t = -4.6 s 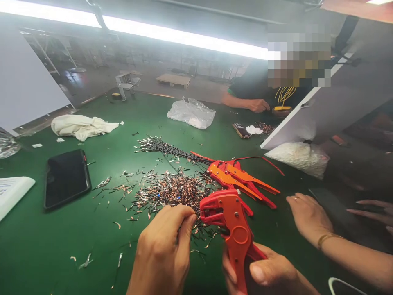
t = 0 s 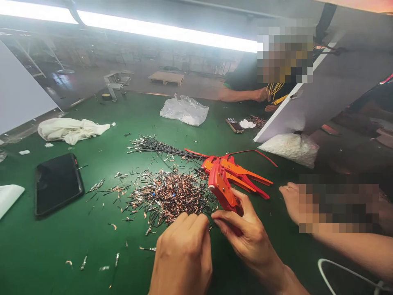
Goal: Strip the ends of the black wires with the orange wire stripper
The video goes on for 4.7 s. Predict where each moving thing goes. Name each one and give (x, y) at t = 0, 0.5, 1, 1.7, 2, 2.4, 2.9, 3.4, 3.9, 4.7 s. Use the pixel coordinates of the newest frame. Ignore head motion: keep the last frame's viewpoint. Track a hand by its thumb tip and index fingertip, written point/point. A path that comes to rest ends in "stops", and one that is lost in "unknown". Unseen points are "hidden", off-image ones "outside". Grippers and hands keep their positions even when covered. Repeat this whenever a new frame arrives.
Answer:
orange wire stripper: (225, 192) (221, 195) (230, 189) (216, 196) (224, 192) (227, 199) (228, 202) (214, 212) (217, 217) (221, 219)
black wire with metal terminal: (154, 249) (158, 251) (156, 254) (153, 254) (139, 258) hidden hidden hidden (192, 212) (149, 252)
left hand: (198, 227)/(207, 234) (200, 244)/(213, 251) (193, 250)/(206, 256) (195, 235)/(207, 238) (185, 236)/(194, 234) (173, 219)/(177, 213) (196, 228)/(197, 218) (181, 220)/(180, 213) (184, 225)/(188, 218) (199, 232)/(207, 233)
right hand: (220, 219)/(213, 218) (220, 223)/(212, 223) (221, 213)/(215, 212) (215, 226)/(207, 228) (221, 224)/(215, 224) (236, 237)/(233, 194) (234, 242)/(216, 215) (230, 269)/(206, 228) (228, 243)/(206, 247) (228, 235)/(219, 261)

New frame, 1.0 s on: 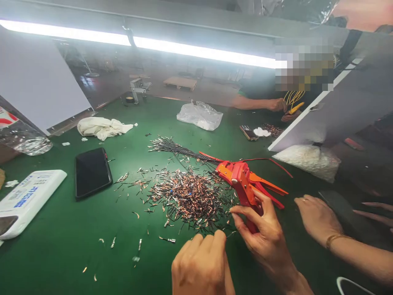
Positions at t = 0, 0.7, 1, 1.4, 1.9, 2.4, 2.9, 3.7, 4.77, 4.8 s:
orange wire stripper: (246, 192) (232, 197) (240, 194) (244, 199) (246, 202) (232, 210) (234, 215) (237, 218) (222, 216) (221, 216)
black wire with metal terminal: (178, 241) (174, 241) (165, 241) hidden hidden hidden (211, 208) (175, 237) (172, 238) (172, 238)
left hand: (211, 242)/(223, 249) (213, 229)/(224, 233) (205, 228)/(213, 227) (196, 211)/(200, 206) (214, 223)/(215, 214) (202, 213)/(201, 208) (204, 218)/(208, 212) (218, 226)/(225, 228) (201, 228)/(210, 234) (201, 228)/(209, 234)
right hand: (236, 213)/(230, 212) (230, 225)/(223, 225) (237, 223)/(231, 222) (254, 234)/(250, 196) (252, 238)/(235, 213) (249, 260)/(224, 224) (245, 240)/(223, 241) (244, 233)/(234, 256) (226, 224)/(223, 246) (226, 223)/(223, 245)

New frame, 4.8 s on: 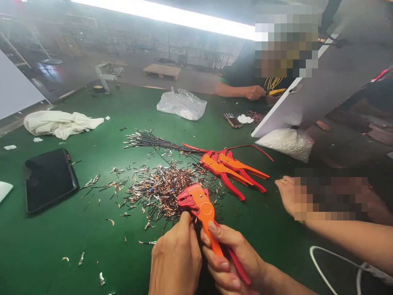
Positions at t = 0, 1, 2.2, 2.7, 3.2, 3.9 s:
orange wire stripper: (205, 211) (215, 206) hidden hidden (223, 229) (227, 224)
black wire with metal terminal: (153, 243) (148, 245) (102, 251) (111, 249) (117, 240) (126, 232)
left hand: (185, 226)/(194, 231) (182, 225)/(193, 229) (166, 215)/(171, 209) (174, 216)/(179, 210) (171, 222)/(186, 215) (170, 218)/(179, 214)
right hand: (209, 218)/(207, 242) (225, 240)/(208, 236) unknown

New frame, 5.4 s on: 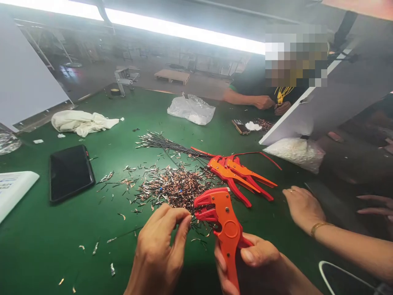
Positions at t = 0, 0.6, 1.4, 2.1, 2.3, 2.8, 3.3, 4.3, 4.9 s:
orange wire stripper: (228, 227) (230, 227) (226, 220) (244, 205) (245, 205) (235, 204) (242, 203) (225, 216) (225, 219)
black wire with metal terminal: (134, 231) (130, 231) (128, 240) (143, 230) (145, 236) (146, 262) (159, 239) (191, 209) (200, 213)
left hand: (185, 219)/(190, 224) (171, 221)/(187, 223) (180, 217)/(187, 213) (193, 218)/(199, 222) (196, 220)/(202, 224) (196, 221)/(202, 225) (201, 225)/(211, 229) (184, 215)/(187, 211) (193, 219)/(198, 217)
right hand: (251, 261)/(225, 270) (243, 255)/(228, 270) (231, 240)/(228, 253) (243, 238)/(226, 213) (245, 239)/(222, 206) (240, 238)/(215, 206) (248, 235)/(222, 207) (240, 251)/(203, 229) (255, 238)/(232, 226)

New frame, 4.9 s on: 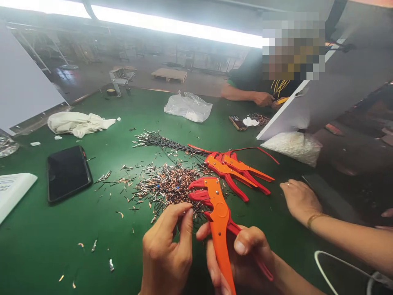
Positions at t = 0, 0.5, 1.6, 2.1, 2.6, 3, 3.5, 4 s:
orange wire stripper: (220, 213) (220, 213) (219, 208) (214, 206) (231, 211) (227, 220) (230, 220) (227, 225)
black wire with metal terminal: (194, 208) (153, 235) (155, 234) (153, 235) (181, 203) (127, 234) (137, 226) (136, 226)
left hand: (188, 214)/(193, 211) (199, 221)/(206, 217) (197, 223)/(204, 225) (188, 222)/(195, 224) (176, 207)/(178, 204) (178, 207)/(180, 205) (179, 211)/(185, 211) (177, 212)/(186, 215)
right hand: (249, 230)/(227, 220) (281, 190)/(298, 193) (221, 214)/(217, 243) (217, 212)/(211, 235) (238, 239)/(215, 230) (245, 253)/(219, 247) (249, 253)/(223, 253) (244, 254)/(223, 261)

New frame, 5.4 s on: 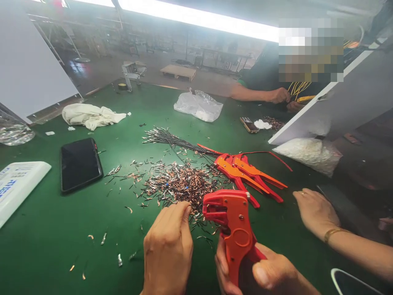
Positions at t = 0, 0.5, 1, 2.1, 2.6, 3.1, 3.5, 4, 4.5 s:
orange wire stripper: (239, 234) (242, 222) hidden (240, 230) (233, 228) (230, 232) (228, 223) (231, 224) (229, 227)
black wire with metal terminal: (139, 250) (135, 234) (139, 230) (140, 225) (140, 234) (137, 243) (193, 204) (134, 234) (136, 234)
left hand: (186, 209)/(191, 209) (185, 211)/(193, 207) (186, 215)/(200, 210) (187, 215)/(198, 209) (187, 213)/(196, 210) (186, 211)/(190, 207) (186, 210)/(192, 208) (181, 210)/(190, 215) (181, 212)/(192, 216)
right hand: (258, 277)/(227, 272) (284, 196)/(287, 203) unknown

